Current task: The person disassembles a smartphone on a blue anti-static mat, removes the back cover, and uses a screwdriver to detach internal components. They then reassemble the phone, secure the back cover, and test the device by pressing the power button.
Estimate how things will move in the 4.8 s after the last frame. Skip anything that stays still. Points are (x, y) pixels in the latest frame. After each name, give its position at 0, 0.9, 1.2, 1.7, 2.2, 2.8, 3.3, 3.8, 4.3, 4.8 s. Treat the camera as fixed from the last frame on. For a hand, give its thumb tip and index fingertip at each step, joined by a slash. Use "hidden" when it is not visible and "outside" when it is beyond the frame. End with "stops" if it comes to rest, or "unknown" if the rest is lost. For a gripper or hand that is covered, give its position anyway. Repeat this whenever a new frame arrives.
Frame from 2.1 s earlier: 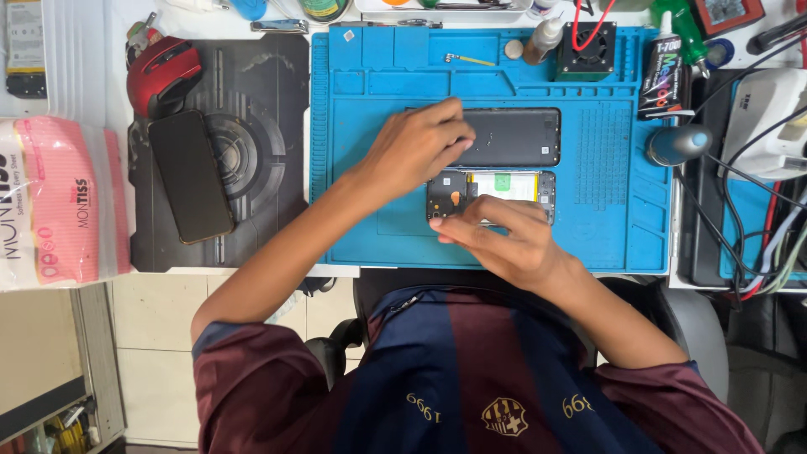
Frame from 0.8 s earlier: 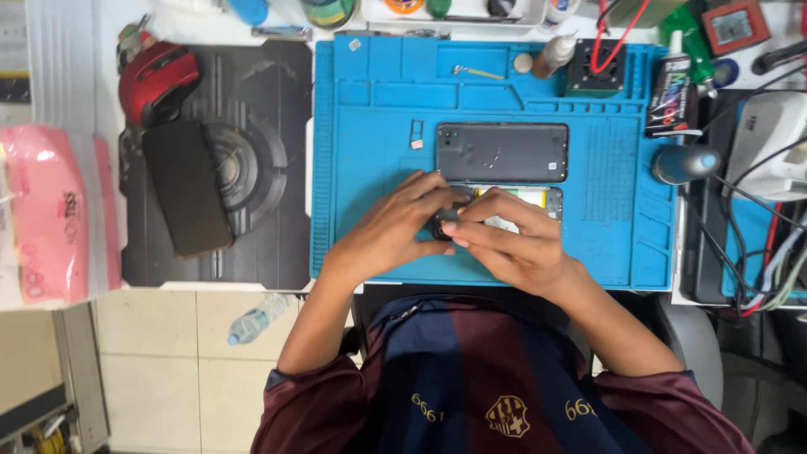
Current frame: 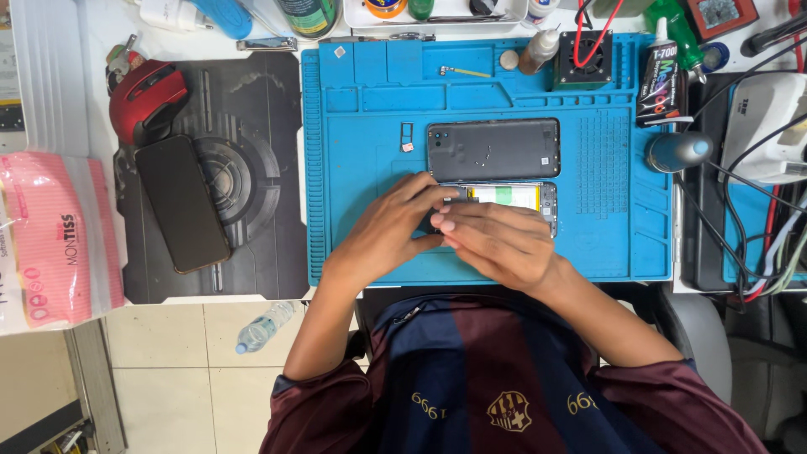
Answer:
precision screwdriver with red cap: hidden hidden hidden hidden hidden hidden (463, 210) (486, 206) (470, 213) (453, 218)
left hand: (444, 242)/(454, 192) (445, 248)/(454, 191) (444, 249)/(454, 190) (444, 248)/(454, 191) (445, 248)/(454, 193) (444, 247)/(454, 190) (446, 243)/(452, 214) (446, 228)/(447, 218) (429, 198)/(425, 196) (426, 197)/(427, 191)
right hand: (446, 239)/(445, 220) (457, 240)/(455, 225) (453, 243)/(457, 223) (462, 239)/(460, 220) (460, 233)/(462, 221) (462, 229)/(463, 215) (465, 217)/(470, 194) (490, 201)/(509, 178) (475, 210)/(491, 189) (450, 222)/(465, 203)

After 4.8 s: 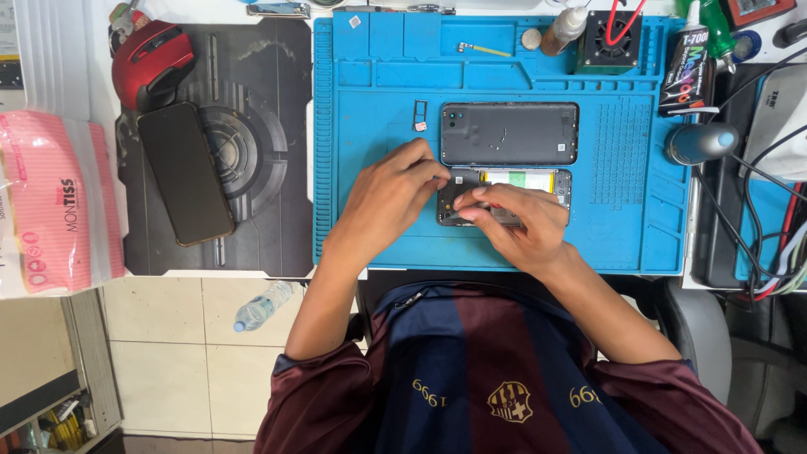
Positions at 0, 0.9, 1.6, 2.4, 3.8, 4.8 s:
precision screwdriver with red cap: (467, 207) (438, 222) hidden hidden hidden hidden
left hand: (439, 183)/(440, 178) (496, 143)/(503, 139) (407, 210)/(424, 180) (429, 225)/(432, 203) (432, 228)/(431, 209) (434, 230)/(431, 209)
right hand: (462, 211)/(480, 191) (439, 235)/(419, 219) (430, 230)/(417, 213) (429, 231)/(424, 212) (432, 220)/(426, 207) (438, 224)/(433, 203)

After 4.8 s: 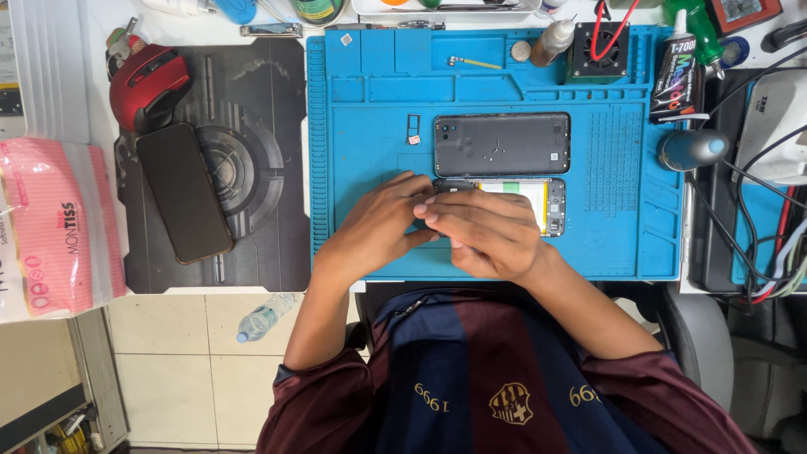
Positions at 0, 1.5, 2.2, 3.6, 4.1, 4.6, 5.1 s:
left hand: (433, 239)/(430, 217) (437, 240)/(441, 210) (433, 227)/(434, 210) (421, 203)/(432, 188) (482, 152)/(515, 106) (417, 203)/(426, 176) (412, 213)/(419, 192)
right hand: (437, 234)/(431, 214) (439, 218)/(438, 194) (443, 214)/(445, 188) (430, 221)/(437, 193) (430, 231)/(418, 215) (429, 228)/(409, 200) (423, 229)/(397, 198)

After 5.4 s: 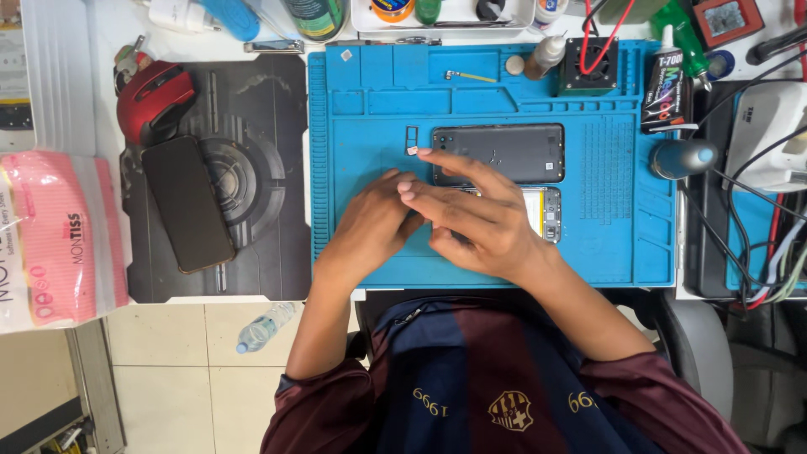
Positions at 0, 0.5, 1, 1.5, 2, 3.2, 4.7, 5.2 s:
left hand: (419, 219)/(423, 200) (420, 217)/(427, 196) (420, 217)/(430, 195) (419, 217)/(423, 195) (421, 216)/(420, 196) (422, 216)/(419, 196) (426, 216)/(426, 191) (440, 217)/(437, 204)
right hand: (420, 219)/(409, 196) (419, 219)/(411, 203) (429, 216)/(413, 201) (424, 221)/(416, 202) (427, 212)/(418, 197) (428, 205)/(418, 183) (433, 204)/(427, 175) (486, 176)/(497, 142)

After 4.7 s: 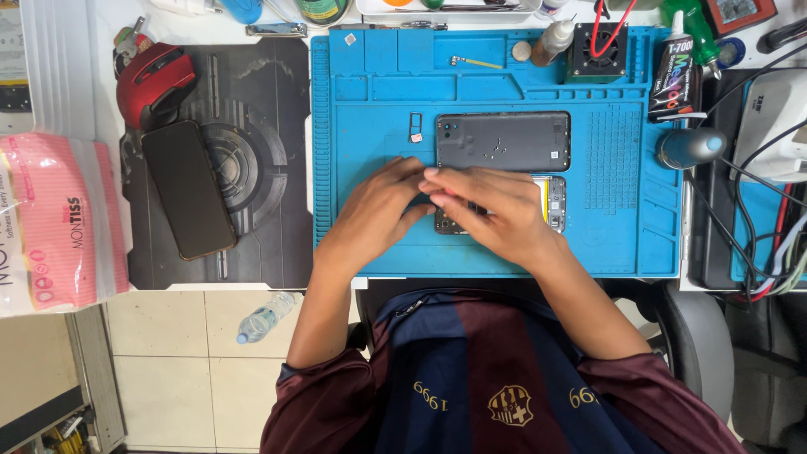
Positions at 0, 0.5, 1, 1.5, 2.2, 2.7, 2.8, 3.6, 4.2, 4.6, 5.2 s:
precision screwdriver with red cap: hidden (488, 177) (580, 152) (606, 160) (571, 169) stops
left hand: (430, 209)/(431, 184) (445, 211)/(442, 197) (466, 181)/(458, 172) (497, 168)/(499, 163) (425, 225)/(477, 194) (427, 227)/(466, 202) (436, 224)/(464, 203) (475, 202)/(487, 203) (467, 203)/(489, 202) (454, 206)/(476, 204) (459, 213)/(479, 209)
right hand: (438, 196)/(433, 167) (493, 170)/(505, 135) (608, 135)/(641, 113) (631, 140)/(659, 117) (584, 146)/(604, 130) unknown

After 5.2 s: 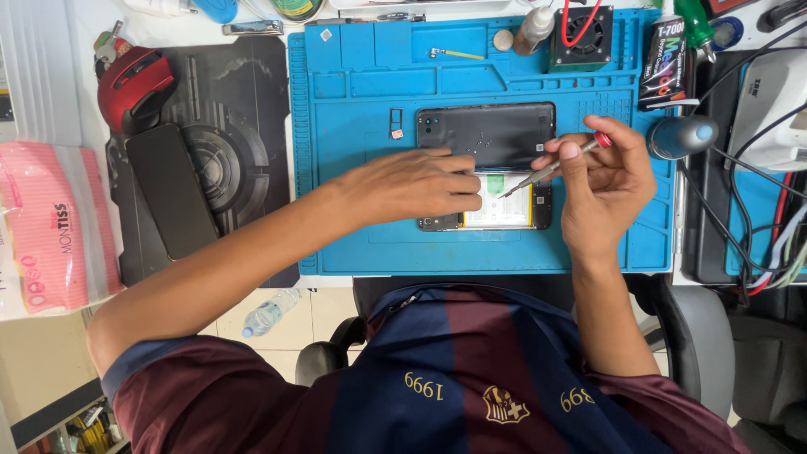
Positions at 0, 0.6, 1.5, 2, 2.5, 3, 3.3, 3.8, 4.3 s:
precision screwdriver with red cap: (555, 166) (554, 167) (556, 167) (550, 200) (701, 369) (562, 168) (518, 176) (474, 183) (469, 185)
black plastic motherboard cover: (440, 216) (443, 159) (467, 142) (459, 142) (448, 132) (454, 134) (444, 139) stops
left hand: (447, 210)/(467, 205) (420, 153)/(446, 139) (462, 177)/(486, 99) (449, 180)/(480, 89) (444, 171)/(456, 78) (442, 161)/(453, 89) (439, 182)/(432, 117) (433, 243)/(416, 165) (435, 244)/(422, 185)
right hand: (567, 142)/(585, 125) (567, 143)/(588, 126) (567, 144)/(586, 128) (551, 188)/(564, 170) (588, 431)/(565, 401) (517, 191)/(514, 147) (503, 184)/(486, 170) (477, 192)/(458, 174) (476, 197)/(453, 183)

